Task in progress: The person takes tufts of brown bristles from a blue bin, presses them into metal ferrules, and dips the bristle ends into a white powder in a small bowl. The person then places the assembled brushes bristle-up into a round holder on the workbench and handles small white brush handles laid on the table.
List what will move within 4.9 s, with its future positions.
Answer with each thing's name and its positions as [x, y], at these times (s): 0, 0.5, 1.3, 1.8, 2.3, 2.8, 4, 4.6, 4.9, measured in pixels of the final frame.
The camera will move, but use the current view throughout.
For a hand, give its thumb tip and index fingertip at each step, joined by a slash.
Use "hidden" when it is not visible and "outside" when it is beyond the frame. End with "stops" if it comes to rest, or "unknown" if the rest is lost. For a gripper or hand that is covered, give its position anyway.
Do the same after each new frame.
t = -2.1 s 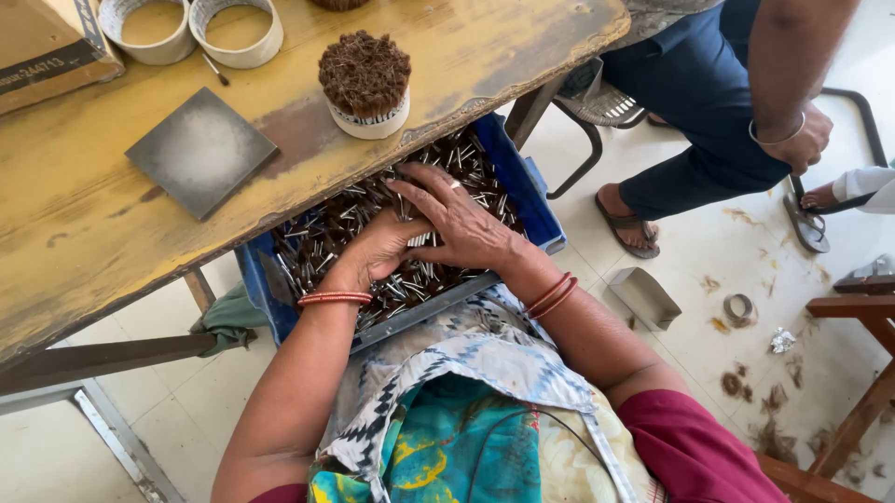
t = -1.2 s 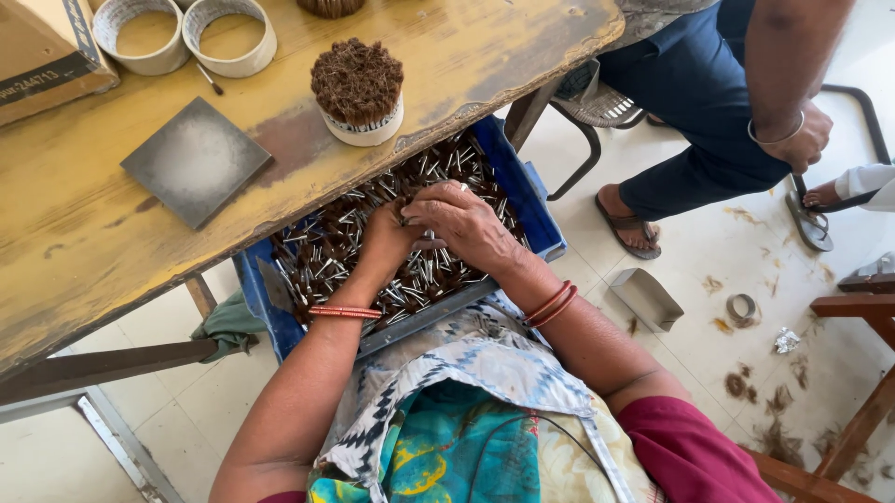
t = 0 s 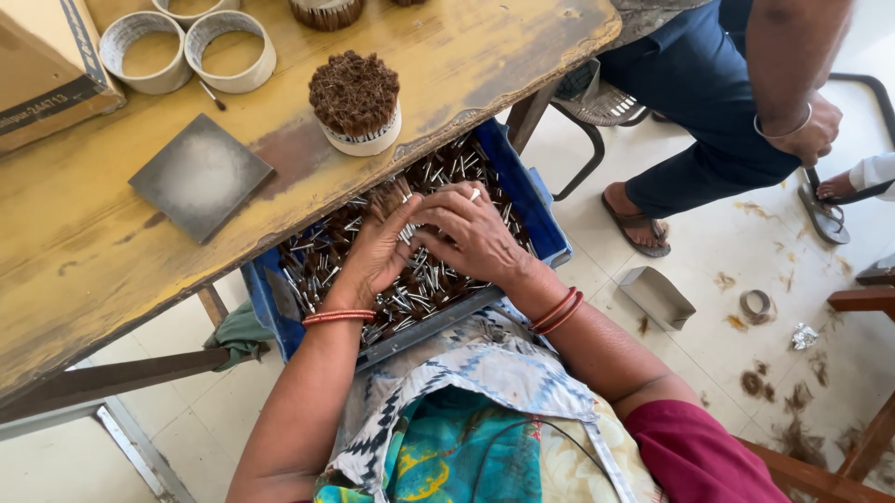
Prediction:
ring holder packed with brown-bristled brushes: [355, 103] [355, 103] [355, 103] [355, 103] [355, 103] [346, 123] [340, 128] [336, 144] [327, 126]
small bunch of white-handled brushes: [396, 207] [418, 210] [458, 215] [450, 179] [467, 53] [360, 32] stops
left hand: [411, 201]/[414, 188] [430, 234]/[434, 220] [435, 248]/[426, 172] [428, 209]/[443, 166] [494, 85]/[430, 50] [392, 179]/[261, 49] [393, 182]/[291, 49] [395, 180]/[269, 59] [387, 171]/[250, 59]
right hand: [419, 241]/[414, 216] [413, 278]/[388, 217] [436, 259]/[419, 221] [457, 195]/[456, 180] [456, 214]/[455, 205] [390, 178]/[379, 160] [374, 158]/[356, 152] [345, 206]/[310, 84] [363, 137]/[345, 96]

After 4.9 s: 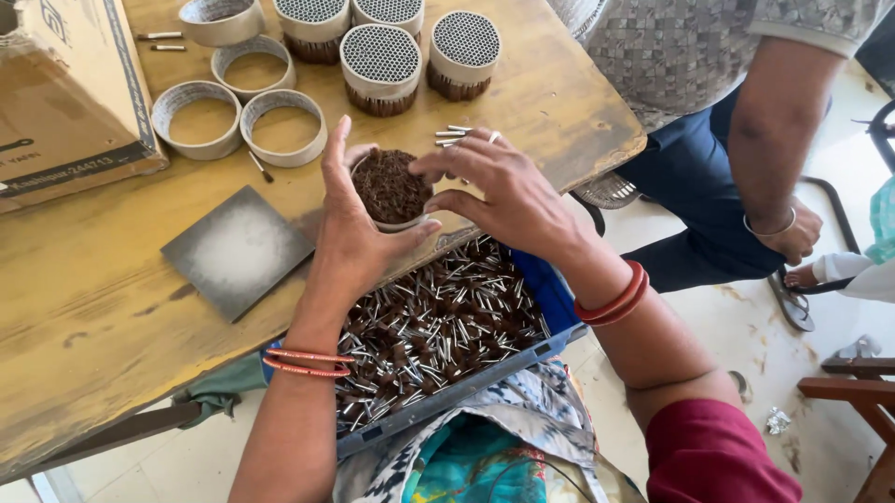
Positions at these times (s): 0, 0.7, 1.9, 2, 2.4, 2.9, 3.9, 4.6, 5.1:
ring holder packed with brown-bristled brushes: [390, 189] [400, 210] [400, 187] [402, 186] [407, 188] [393, 197] [382, 208] [388, 193] [395, 201]
left hand: [437, 232]/[330, 123] [439, 241]/[324, 122] [422, 235]/[324, 125] [414, 228]/[352, 132] [418, 236]/[370, 155] [432, 242]/[343, 133] [439, 248]/[327, 128] [392, 221]/[347, 148] [392, 244]/[345, 155]
right hand: [429, 205]/[418, 167] [403, 275]/[380, 134] [415, 224]/[392, 107] [424, 219]/[409, 98] [431, 223]/[407, 131] [450, 213]/[453, 97] [380, 275]/[372, 156] [411, 235]/[385, 132] [412, 252]/[385, 140]

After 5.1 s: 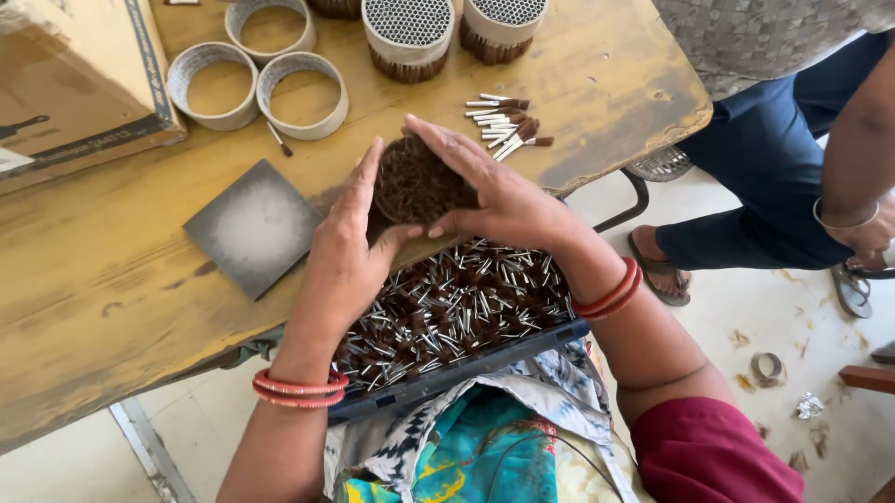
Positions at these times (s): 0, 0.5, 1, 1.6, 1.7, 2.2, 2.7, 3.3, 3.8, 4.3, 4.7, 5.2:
ring holder packed with brown-bristled brushes: [418, 182] [410, 171] [410, 175] [399, 171] [398, 184] [392, 190] [387, 179] [375, 174] [373, 195] [232, 222] [285, 281] [157, 258]
left hand: [414, 228]/[366, 131] [400, 214]/[387, 127] [409, 230]/[389, 140] [388, 222]/[384, 133] [384, 233]/[384, 148] [381, 236]/[359, 154] [385, 241]/[366, 143] [373, 224]/[346, 133] [378, 241]/[341, 149] [279, 245]/[204, 202] [326, 312]/[216, 229] [199, 332]/[92, 224]
right hand: [434, 236]/[410, 114] [444, 203]/[421, 123] [430, 227]/[399, 127] [425, 220]/[399, 126] [426, 229]/[400, 132] [428, 229]/[396, 148] [409, 235]/[380, 129] [398, 227]/[379, 129] [392, 246]/[355, 150] [414, 344]/[386, 311] [405, 227]/[400, 204] [422, 212]/[419, 195]

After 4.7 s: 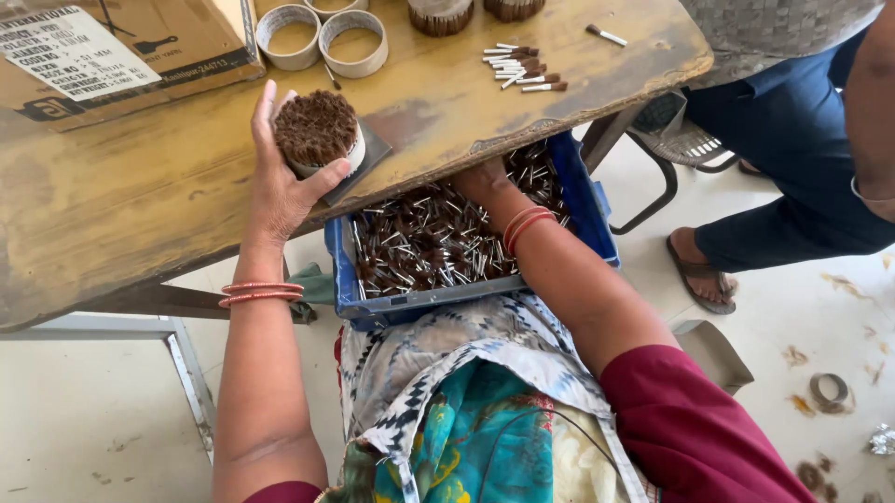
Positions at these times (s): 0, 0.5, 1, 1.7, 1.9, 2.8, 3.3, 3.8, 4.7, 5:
ring holder packed with brown-bristled brushes: [319, 134] [225, 66] [298, 125] [317, 137] [298, 106] [293, 104] [311, 138] [304, 104] [309, 122] [302, 103]
left hand: [349, 162]/[270, 85] [248, 108]/[185, 52] [338, 143]/[268, 96] [348, 149]/[280, 86] [334, 130]/[260, 73] [344, 138]/[258, 50] [353, 166]/[274, 102] [350, 142]/[262, 54] [344, 146]/[275, 91] [347, 145]/[278, 84]
right hand: [435, 166]/[432, 146] [451, 155]/[450, 141] [454, 153]/[451, 142] [455, 150]/[452, 134] [458, 152]/[456, 142] [459, 154]/[454, 134] [457, 154]/[454, 141] [460, 152]/[456, 133] stops

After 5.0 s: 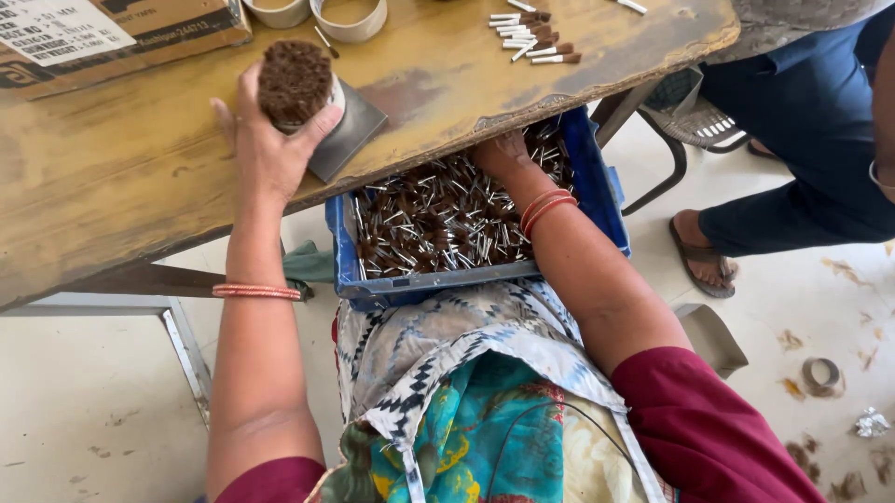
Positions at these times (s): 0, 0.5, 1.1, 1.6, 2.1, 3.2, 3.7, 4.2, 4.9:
ring holder packed with brown-bristled brushes: [299, 88] [269, 82] [284, 101] [211, 43] [311, 113] [289, 104] [253, 63] [315, 104] [308, 93]
left hand: [348, 134]/[274, 67] [332, 126]/[226, 28] [326, 122]/[248, 74] [265, 99]/[189, 22] [348, 141]/[285, 78] [333, 133]/[256, 82] [288, 88]/[224, 28] [361, 140]/[295, 68] [371, 147]/[298, 64]

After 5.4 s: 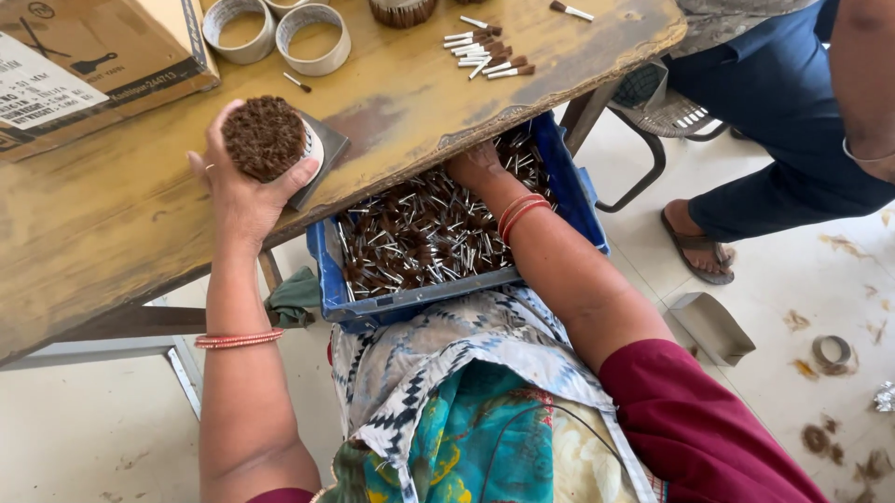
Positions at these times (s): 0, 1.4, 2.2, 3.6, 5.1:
ring holder packed with brown-bristled brushes: [271, 141] [269, 142] [388, 58] hidden hidden
left hand: [319, 166]/[225, 108] [312, 161]/[237, 115] [405, 93]/[408, 34] [363, 161]/[335, 112] [463, 300]/[452, 255]
right hand: [438, 145]/[434, 128] [438, 145]/[432, 133] [438, 142]/[432, 125] [471, 288]/[467, 271] [486, 297]/[473, 265]

